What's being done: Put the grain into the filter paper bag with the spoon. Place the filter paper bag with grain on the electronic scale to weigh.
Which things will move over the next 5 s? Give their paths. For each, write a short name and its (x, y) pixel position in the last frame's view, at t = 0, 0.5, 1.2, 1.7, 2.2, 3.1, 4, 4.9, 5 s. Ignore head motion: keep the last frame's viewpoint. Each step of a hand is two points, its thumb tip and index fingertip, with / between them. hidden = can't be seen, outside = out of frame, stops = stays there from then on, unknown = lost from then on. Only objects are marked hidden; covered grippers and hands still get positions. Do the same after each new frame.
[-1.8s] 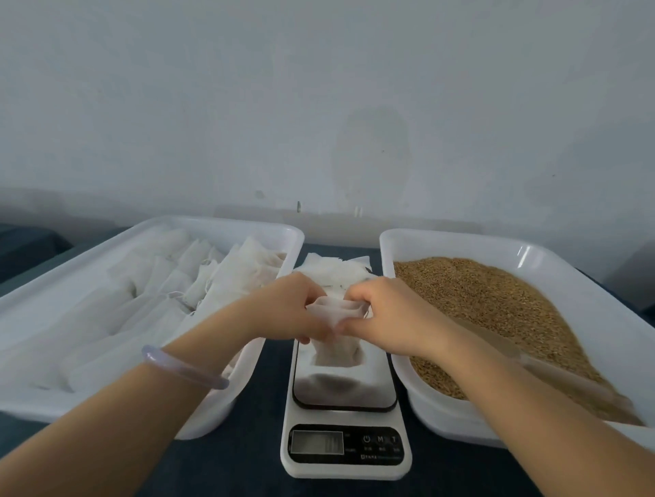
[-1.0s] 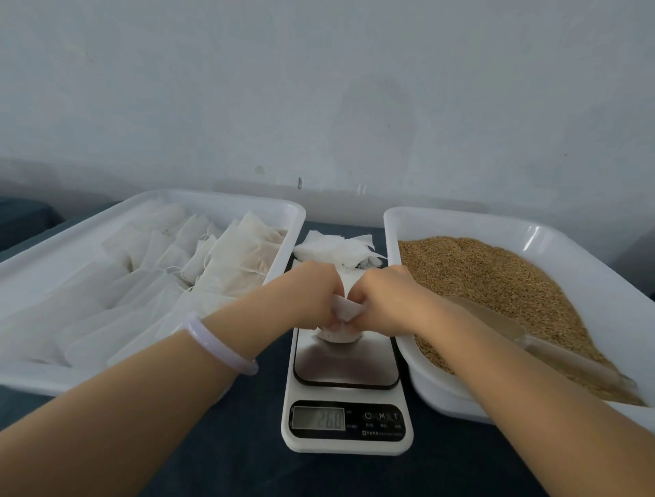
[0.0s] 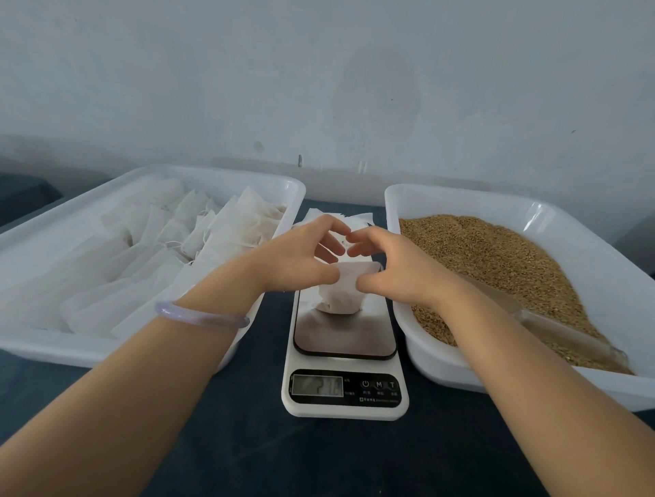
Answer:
white filter paper bag: (343, 288) (343, 288) (324, 233) (246, 242) (237, 242) (160, 266) (142, 267) stops
white filter paper bag: hidden hidden hidden (316, 257) (316, 257) (316, 257) (308, 247) (342, 239) (342, 243)
left hand: (334, 271)/(353, 232) (333, 272)/(354, 235) (328, 227)/(308, 240) (226, 244)/(227, 238) (216, 236)/(219, 233) (148, 251)/(147, 240) (336, 268)/(334, 267) (334, 245)/(349, 232) (330, 255)/(349, 228)
right hand: (354, 279)/(341, 234) (349, 284)/(340, 241) (344, 245)/(349, 228) (351, 245)/(347, 232) (352, 249)/(344, 236) (349, 250)/(342, 240) (361, 241)/(354, 232) (347, 252)/(347, 210) (347, 246)/(348, 216)

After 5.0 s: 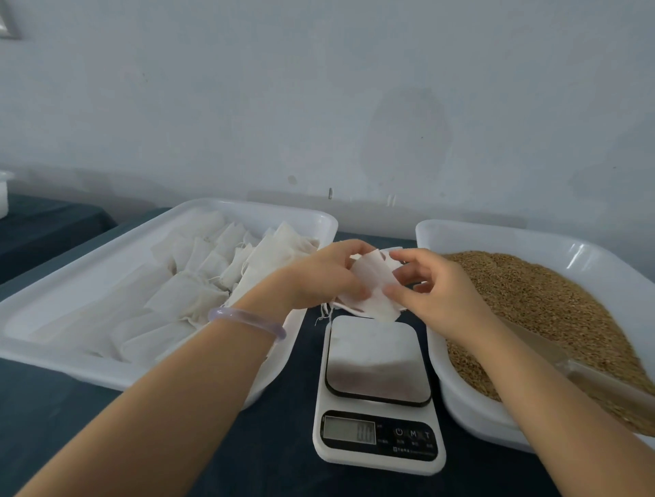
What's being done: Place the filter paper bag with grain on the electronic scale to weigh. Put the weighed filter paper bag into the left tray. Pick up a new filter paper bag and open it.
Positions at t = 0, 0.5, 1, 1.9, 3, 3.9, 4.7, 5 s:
white filter paper bag: (377, 284) (393, 252) (369, 292) (359, 315) (391, 280) (377, 286) (386, 289) (389, 295)
clear plastic scoop: (568, 367) (568, 367) (568, 367) (568, 367) (568, 367) (568, 367) (547, 366) (564, 366)
left hand: (363, 293)/(383, 267) (383, 254)/(390, 254) (380, 286)/(343, 285) (387, 330)/(388, 301) (383, 302)/(387, 249) (399, 319)/(402, 297) (416, 320)/(405, 309) (413, 327)/(404, 310)
right hand: (381, 286)/(383, 256) (414, 260)/(426, 260) (396, 286)/(387, 257) (388, 273)/(392, 300) (391, 280)/(378, 272) (395, 309)/(380, 283) (534, 376)/(528, 343) (564, 396)/(553, 358)

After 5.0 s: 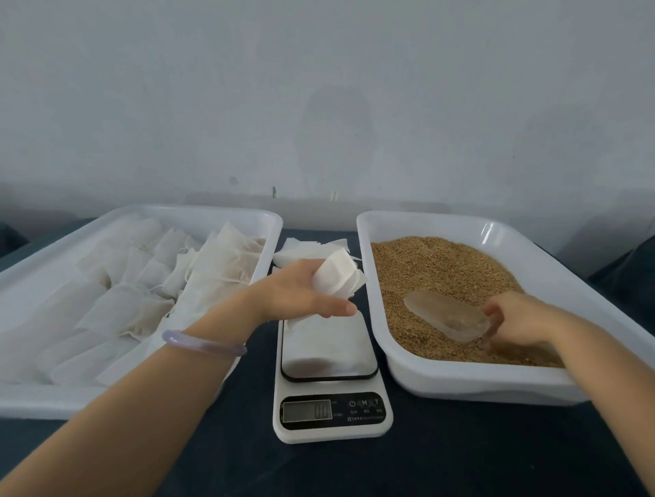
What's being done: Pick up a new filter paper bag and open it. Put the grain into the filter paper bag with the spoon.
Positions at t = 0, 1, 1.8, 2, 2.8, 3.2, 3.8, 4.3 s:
white filter paper bag: (332, 282) (335, 284) (421, 274) (422, 275) (432, 280) (425, 274) (416, 271) (414, 273)
clear plastic scoop: (481, 325) (470, 324) (562, 245) (549, 245) (519, 217) (523, 210) (536, 289) (496, 309)
left hand: (356, 308)/(346, 294) (355, 309)/(350, 291) (451, 297)/(430, 271) (453, 301)/(430, 276) (467, 296)/(436, 273) (444, 295)/(429, 269) (430, 284)/(419, 269) (428, 283)/(417, 264)
right hand: (483, 350)/(474, 320) (470, 332)/(449, 314) (566, 247)/(544, 234) (554, 242)/(533, 232) (525, 207)/(498, 192) (529, 204)/(502, 185) (535, 287)/(518, 267) (493, 316)/(480, 299)

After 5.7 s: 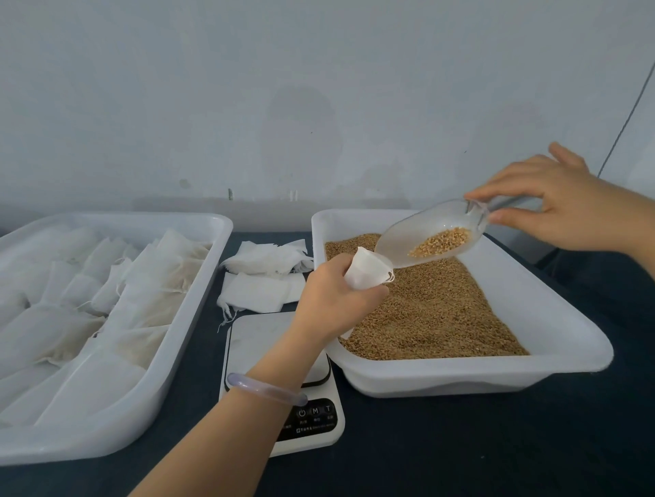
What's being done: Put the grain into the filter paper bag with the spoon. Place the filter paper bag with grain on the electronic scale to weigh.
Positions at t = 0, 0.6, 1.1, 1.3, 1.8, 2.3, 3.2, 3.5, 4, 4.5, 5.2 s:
white filter paper bag: (366, 273) (367, 273) (357, 269) (356, 270) (359, 271) (365, 273) (347, 274) (312, 265) (282, 268) (267, 307) (273, 337)
clear plastic scoop: (473, 215) (455, 187) (437, 300) (426, 311) (465, 254) (463, 194) (447, 264) (416, 316) (411, 315) stops
left hand: (385, 288)/(371, 270) (388, 285)/(371, 270) (378, 277)/(370, 267) (379, 278)/(369, 266) (381, 280)/(369, 265) (391, 285)/(369, 267) (373, 278)/(362, 264) (342, 279)/(331, 249) (316, 295)/(296, 260) (269, 304)/(263, 308) (265, 334)/(261, 332)
right hand: (485, 208)/(461, 191) (470, 192)/(449, 174) (435, 304)/(416, 288) (423, 313)/(409, 301) (472, 255)/(456, 239) (474, 190)/(452, 173) (445, 275)/(430, 257) (411, 318)/(395, 302) (277, 253)/(279, 253) (274, 316)/(295, 304) (275, 327)/(271, 325)

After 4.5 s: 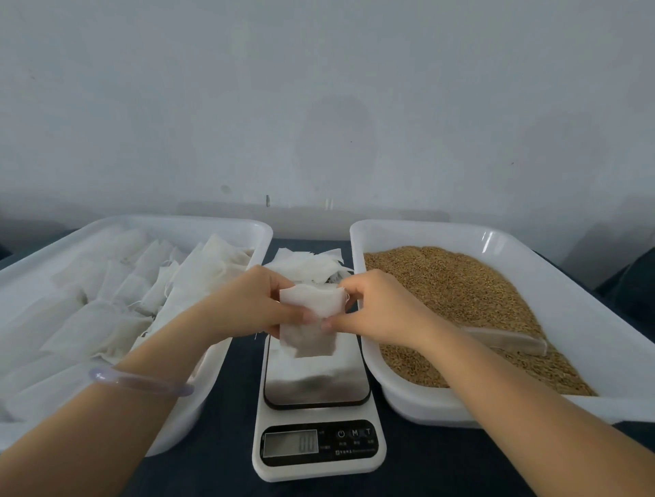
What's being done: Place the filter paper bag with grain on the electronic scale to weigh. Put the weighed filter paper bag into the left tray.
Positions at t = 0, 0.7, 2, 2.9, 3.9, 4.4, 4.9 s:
white filter paper bag: (310, 320) (312, 351) (314, 345) (311, 341) (311, 345) (269, 294) (183, 320)
left hand: (313, 317)/(307, 321) (305, 346)/(301, 344) (309, 325)/(321, 308) (299, 317)/(317, 304) (311, 336)/(308, 328) (282, 284)/(267, 295) (162, 301)/(165, 305)
right hand: (317, 329)/(338, 317) (316, 339)/(311, 337) (324, 332)/(308, 304) (326, 326)/(310, 299) (318, 333)/(320, 323) (308, 302)/(312, 282) (318, 294)/(314, 286)

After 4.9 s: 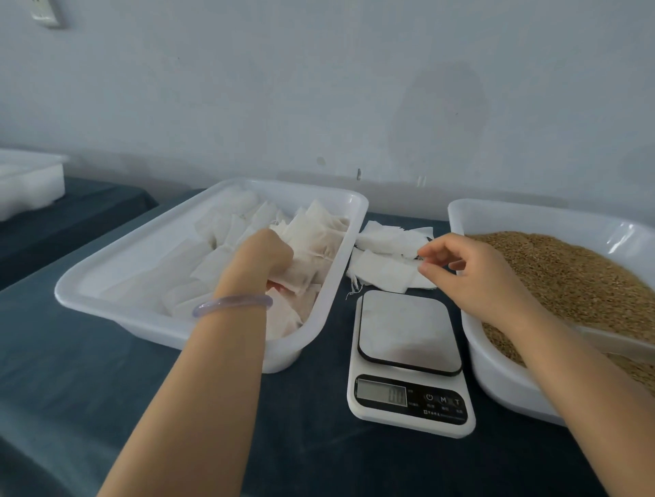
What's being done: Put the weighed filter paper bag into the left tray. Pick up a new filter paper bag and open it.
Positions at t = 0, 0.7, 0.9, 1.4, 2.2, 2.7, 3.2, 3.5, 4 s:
white filter paper bag: (296, 268) (257, 272) (243, 261) stops
white filter paper bag: (383, 272) (383, 272) (383, 272) (389, 259) (452, 250) (453, 217) (430, 258) (441, 263) (440, 256)
left hand: (274, 252)/(275, 256) (235, 248)/(231, 240) (306, 213)/(315, 200) (388, 292)/(385, 287) (432, 262)/(445, 240) (411, 216)/(415, 218) (434, 264)/(411, 261) (421, 272)/(422, 268) (426, 279)/(410, 271)
right hand: (418, 263)/(415, 255) (416, 262)/(411, 251) (421, 259)/(415, 247) (426, 259)/(418, 249) (432, 244)/(435, 232) (436, 239)/(455, 217) (426, 258)/(422, 251) (438, 243)/(439, 245) (431, 246)/(435, 256)

